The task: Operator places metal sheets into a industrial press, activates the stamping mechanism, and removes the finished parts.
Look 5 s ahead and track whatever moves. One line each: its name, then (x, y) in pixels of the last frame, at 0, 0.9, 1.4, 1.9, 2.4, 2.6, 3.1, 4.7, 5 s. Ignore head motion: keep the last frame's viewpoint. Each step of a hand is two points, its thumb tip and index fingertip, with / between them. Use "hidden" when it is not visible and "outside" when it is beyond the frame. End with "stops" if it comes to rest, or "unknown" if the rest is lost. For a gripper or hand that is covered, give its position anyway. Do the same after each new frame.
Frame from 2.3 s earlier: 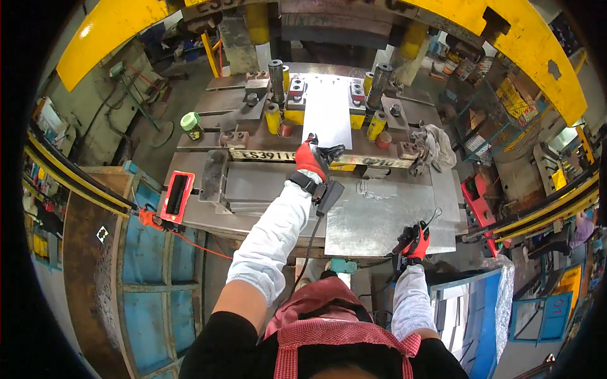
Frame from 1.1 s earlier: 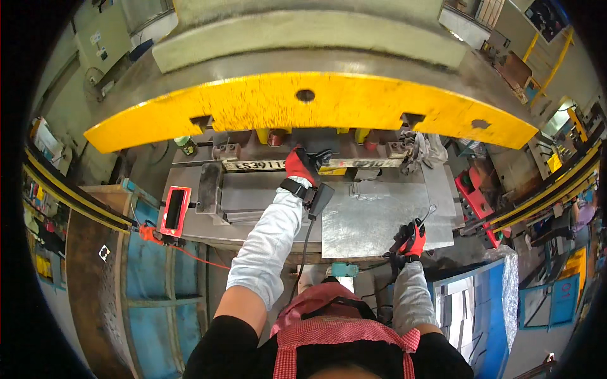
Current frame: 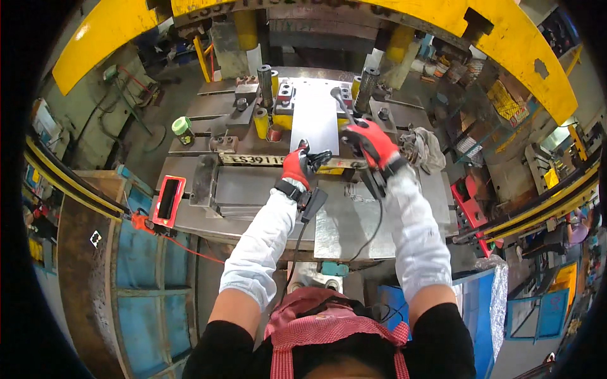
metal pickup wand with round tip: (345, 109) (381, 207) (413, 218) (411, 218) (410, 216) (411, 216) (410, 216) (335, 102) (396, 170)
rectangular metal sheet: (315, 117) (312, 107) stops
small stamped metal part: hidden hidden hidden hidden hidden hidden hidden (320, 103) (370, 140)
left hand: (302, 140)/(317, 148) (302, 121)/(313, 125) (294, 144)/(302, 143) (269, 246)/(268, 228) (268, 243)/(267, 227) (267, 245)/(267, 229) (267, 245)/(266, 229) (317, 136)/(328, 136) (300, 121)/(309, 119)
right hand: (349, 135)/(345, 130) (385, 220)/(379, 219) (401, 228)/(398, 225) (401, 227)/(399, 224) (402, 225)/(399, 224) (401, 226)/(398, 224) (401, 225)/(398, 225) (344, 112)/(338, 111) (393, 191)/(387, 182)

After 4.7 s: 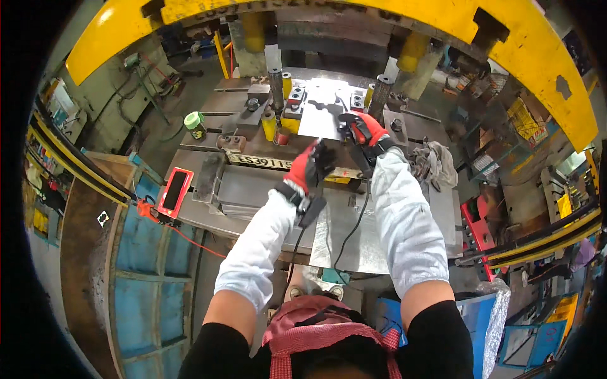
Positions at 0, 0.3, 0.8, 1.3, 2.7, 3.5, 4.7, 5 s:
metal pickup wand with round tip: (343, 109) (401, 185) (393, 216) (331, 223) (430, 237) (429, 238) (431, 237) (409, 193)
rectangular metal sheet: (323, 110) (321, 110) (283, 177) (307, 212) (321, 122) (324, 122) (324, 123) (316, 128)
small stamped metal part: (329, 108) (378, 150) (374, 204) (368, 205) stops
left hand: (322, 143)/(334, 144) (308, 126)/(317, 124) (247, 169)/(247, 166) (270, 159)/(290, 166) (321, 160)/(333, 156) (314, 150)/(327, 151) (311, 147)/(328, 148) (309, 163)/(326, 161)
right hand: (352, 120)/(346, 119) (395, 207)/(390, 197) (387, 242)/(390, 228) (351, 253)/(347, 225) (423, 240)/(411, 245) (419, 240)/(414, 245) (418, 239)/(415, 242) (401, 214)/(405, 202)

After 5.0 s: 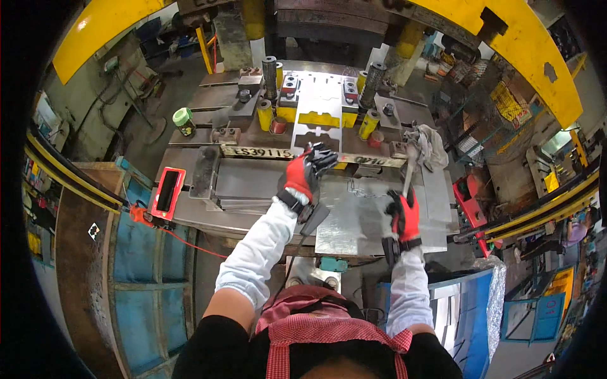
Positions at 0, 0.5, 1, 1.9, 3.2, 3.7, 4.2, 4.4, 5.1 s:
metal pickup wand with round tip: (409, 175) (353, 159) (393, 200) (324, 186) (349, 139) (417, 206) (418, 215) stops
rectangular metal sheet: (319, 115) (266, 185) hidden hidden hidden hidden hidden hidden hidden
rectangular metal sheet: hidden hidden (267, 178) (264, 176) (323, 109) (326, 111) (325, 111) (327, 111) (323, 123)
small stamped metal part: hidden (325, 135) (370, 189) hidden hidden (371, 189) stops
left hand: (313, 149)/(328, 147) (232, 234)/(230, 227) (79, 262)/(73, 256) (275, 210)/(280, 201) (312, 136)/(325, 135) stops
right hand: (403, 195)/(405, 185) (363, 181)/(352, 174) (397, 214)/(390, 212) (344, 208)/(336, 195) (367, 170)/(357, 162) (404, 217)/(411, 209) (404, 223)/(407, 217) stops

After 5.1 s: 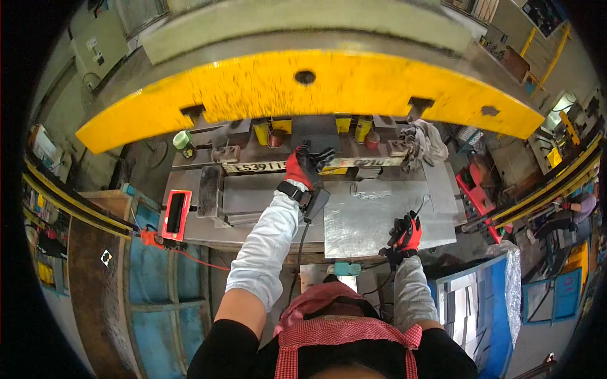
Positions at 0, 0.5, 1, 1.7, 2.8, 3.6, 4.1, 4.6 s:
metal pickup wand with round tip: (420, 208) (418, 205) (396, 171) (389, 181) (421, 214) stops
rectangular metal sheet: (314, 131) (309, 118) (312, 120) (309, 119) (312, 106) stops
small stamped metal part: hidden hidden hidden (369, 155) (371, 187) stops
left hand: (306, 143)/(314, 141) (305, 141)/(315, 139) (305, 141)/(316, 139) (302, 138)/(313, 136) (271, 253)/(268, 231) stops
right hand: (409, 217)/(410, 213) (408, 217)/(410, 211) (387, 192)/(388, 181) (390, 201)/(386, 191) (412, 224)/(410, 222) stops

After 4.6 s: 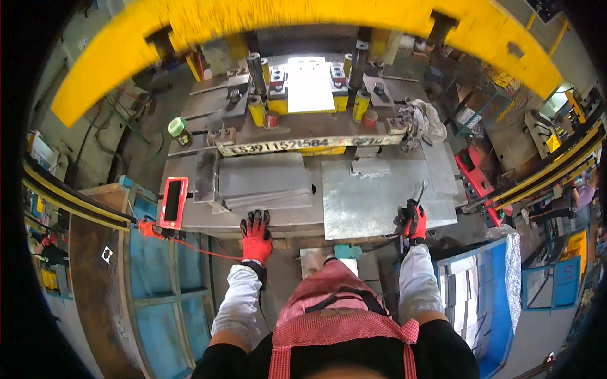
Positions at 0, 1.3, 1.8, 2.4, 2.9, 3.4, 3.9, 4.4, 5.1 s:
metal pickup wand with round tip: (421, 194) (399, 162) (382, 174) (351, 149) (323, 88) (354, 93) (425, 177) (429, 191) (430, 190)
rectangular metal sheet: (309, 85) (308, 90) (277, 188) (334, 164) (309, 101) (312, 96) stops
small stamped metal part: hidden (378, 144) (367, 162) hidden hidden hidden (372, 167) stops
left hand: (270, 233)/(268, 214) (305, 112)/(309, 111) (238, 181)/(241, 173) (260, 168)/(279, 159) (309, 126)/(320, 122) (301, 126)/(316, 119) stops
right hand: (413, 204)/(411, 202) (401, 183)/(395, 173) (387, 204)/(385, 184) (364, 178)/(355, 163) (331, 97)/(325, 101) (359, 116)/(354, 113) (410, 192)/(408, 187) (420, 197)/(414, 200) (419, 197)/(415, 200)

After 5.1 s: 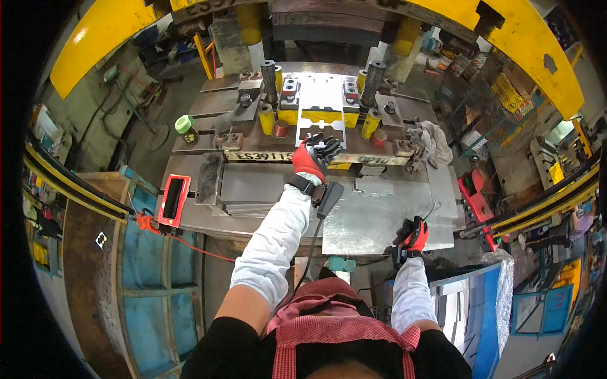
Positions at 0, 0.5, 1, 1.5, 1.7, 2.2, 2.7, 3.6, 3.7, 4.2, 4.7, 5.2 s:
metal pickup wand with round tip: (430, 213) (430, 213) (429, 213) (410, 179) (349, 118) (388, 187) (397, 202) (315, 174) (317, 175) (365, 207) (354, 156) (395, 167)
rectangular metal sheet: (322, 111) (320, 127) (323, 109) (320, 118) (317, 126) (245, 205) hidden hidden hidden hidden hidden hidden
rectangular metal sheet: hidden hidden hidden hidden hidden hidden (264, 183) (263, 182) (264, 183) (308, 156) (326, 112) (322, 113)
small stamped metal part: hidden hidden hidden hidden (319, 97) (354, 166) (373, 185) stops
left hand: (309, 136)/(321, 135) (311, 137)/(324, 134) (308, 133)/(322, 132) (306, 148)/(322, 146) (303, 162)/(317, 159) (219, 282)/(219, 273) (110, 273)/(107, 265) (258, 202)/(271, 196) (255, 195)/(268, 189) (291, 173)/(298, 167) (304, 122)/(316, 119) (308, 135)/(320, 135)
right hand: (418, 219)/(413, 222) (420, 219)/(412, 223) (418, 219)/(414, 220) (403, 197)/(399, 189) (357, 142)/(353, 141) (396, 212)/(387, 201) (402, 219)/(397, 218) (331, 191)/(326, 184) (331, 192)/(327, 183) (374, 240)/(366, 224) (363, 180)/(360, 184) (390, 189)/(386, 183)

